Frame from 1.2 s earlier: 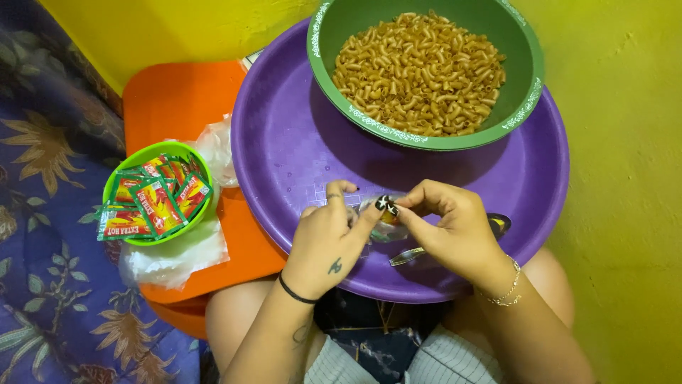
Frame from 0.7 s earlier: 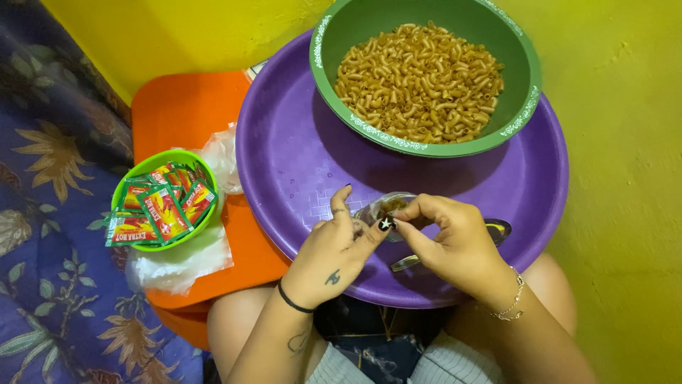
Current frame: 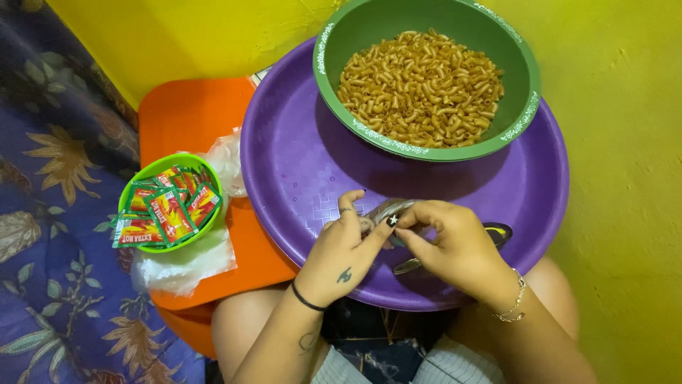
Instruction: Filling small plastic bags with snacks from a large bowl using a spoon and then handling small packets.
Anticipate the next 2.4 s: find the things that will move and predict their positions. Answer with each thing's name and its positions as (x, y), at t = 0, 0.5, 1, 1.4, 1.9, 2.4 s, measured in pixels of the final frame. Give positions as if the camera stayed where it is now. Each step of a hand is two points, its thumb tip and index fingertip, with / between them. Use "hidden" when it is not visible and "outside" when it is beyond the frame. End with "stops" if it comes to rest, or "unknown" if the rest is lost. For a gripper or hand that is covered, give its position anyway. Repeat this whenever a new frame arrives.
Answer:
left hand: (388, 222)/(360, 196) (387, 225)/(363, 185) (372, 214)/(348, 185) (383, 233)/(372, 193) (371, 207)/(356, 184) (370, 208)/(355, 181)
right hand: (405, 238)/(404, 234) (419, 233)/(415, 230) (410, 240)/(411, 237) (408, 245)/(414, 243) (403, 239)/(402, 232) (407, 235)/(405, 236)

